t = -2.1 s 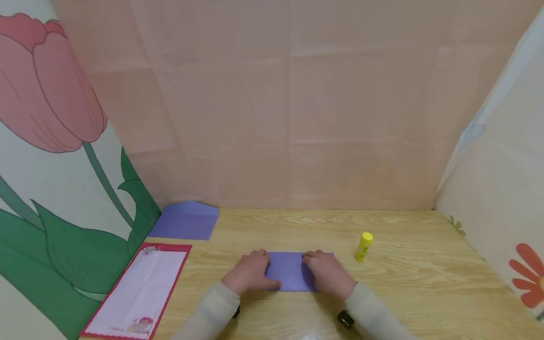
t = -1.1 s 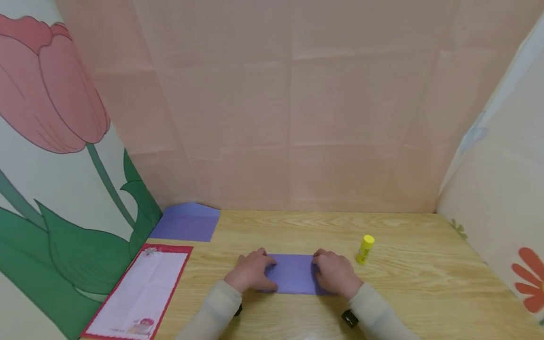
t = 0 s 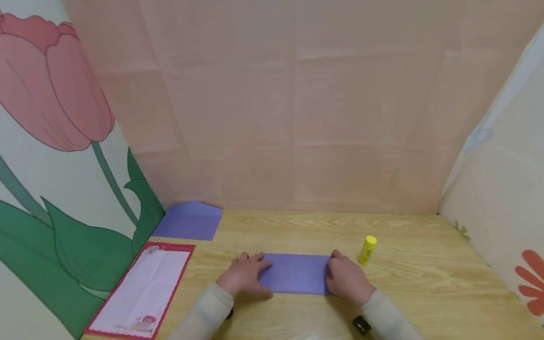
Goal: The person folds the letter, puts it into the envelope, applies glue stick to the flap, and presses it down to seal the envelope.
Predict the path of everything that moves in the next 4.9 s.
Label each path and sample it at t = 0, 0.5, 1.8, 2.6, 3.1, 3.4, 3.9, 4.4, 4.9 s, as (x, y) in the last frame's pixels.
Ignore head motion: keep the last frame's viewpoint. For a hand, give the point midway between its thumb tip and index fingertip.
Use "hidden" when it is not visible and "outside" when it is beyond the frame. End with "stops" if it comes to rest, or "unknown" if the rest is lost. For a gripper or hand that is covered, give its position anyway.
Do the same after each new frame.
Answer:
purple envelope: (298, 274) (298, 272) (294, 238) (293, 234) stops
left hand: (283, 279) (278, 294) (283, 258) (284, 254) (285, 258) (285, 259) (263, 259) (204, 273) (210, 277)
right hand: (342, 274) (343, 281) (323, 256) (323, 257) (325, 258) (325, 258) (324, 257) (335, 270) (333, 268)

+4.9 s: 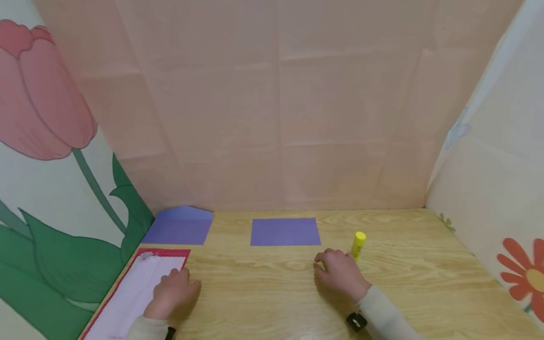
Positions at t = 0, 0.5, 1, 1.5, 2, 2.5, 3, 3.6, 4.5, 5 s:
red-bordered white letter paper: (139, 294) (166, 294) (196, 297) (227, 298) (255, 297) (269, 297) (268, 297) (277, 294) (280, 267) (283, 261)
left hand: (203, 282) (226, 285) (253, 290) (284, 296) (312, 305) (312, 295) (249, 282) (260, 288) (261, 260) (262, 257)
right hand: (325, 266) (324, 269) (324, 269) (320, 269) (317, 272) (315, 275) (312, 282) (310, 274) (317, 256) (320, 253)

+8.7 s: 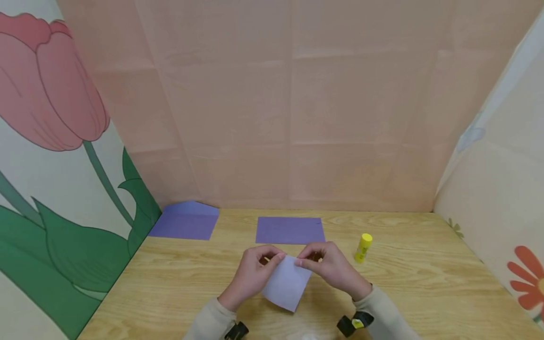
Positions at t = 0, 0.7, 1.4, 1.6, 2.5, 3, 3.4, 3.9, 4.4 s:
red-bordered white letter paper: (287, 283) (290, 298) (299, 287) (301, 285) (296, 267) (290, 268) (292, 262) (292, 251) (299, 255)
left hand: (296, 255) (305, 270) (298, 271) (297, 271) (281, 264) (275, 262) (274, 262) (274, 257) (261, 244)
right hand: (307, 262) (302, 265) (315, 254) (317, 250) (324, 257) (325, 264) (326, 256) (323, 248) (323, 252)

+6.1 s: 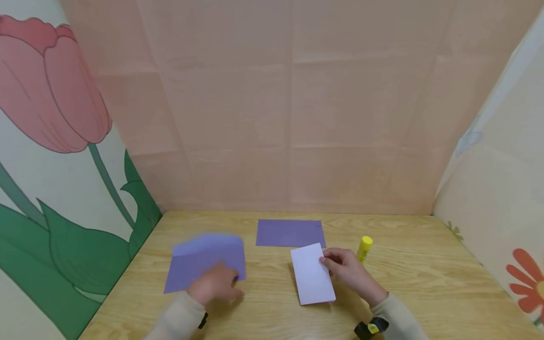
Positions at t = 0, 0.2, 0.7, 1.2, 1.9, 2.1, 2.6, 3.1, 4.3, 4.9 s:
red-bordered white letter paper: (313, 274) (313, 275) (312, 275) (313, 279) (321, 260) (325, 253) (323, 252) (322, 247) (311, 248) (309, 255)
purple envelope: (207, 265) (215, 274) (243, 287) (268, 286) (293, 288) (293, 288) (293, 288) (293, 288) (300, 290) (301, 293)
left hand: (249, 290) (256, 301) (280, 328) (309, 339) (283, 291) (282, 290) (282, 292) stops
right hand: (330, 259) (330, 260) (329, 261) (330, 263) (341, 248) (346, 242) (346, 243) (346, 239) (335, 242) (330, 247)

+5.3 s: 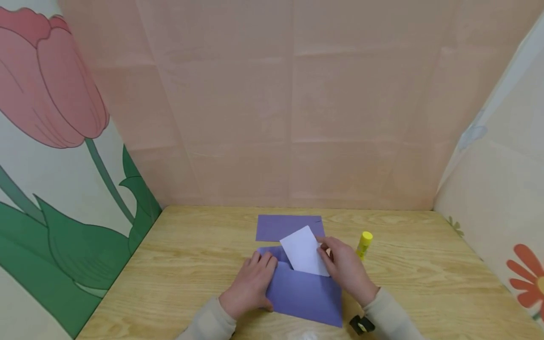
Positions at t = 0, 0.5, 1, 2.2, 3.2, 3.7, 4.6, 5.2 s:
red-bordered white letter paper: (308, 254) (300, 260) (295, 263) (287, 265) (289, 271) (290, 272) hidden hidden
purple envelope: (300, 290) (300, 288) (301, 289) (300, 287) (296, 291) (296, 293) (295, 274) (294, 271)
left hand: (284, 290) (285, 290) (287, 289) (287, 291) (290, 297) (289, 300) (289, 280) (288, 285)
right hand: (327, 246) (322, 251) (313, 261) (303, 272) (308, 281) (309, 283) (309, 266) (306, 265)

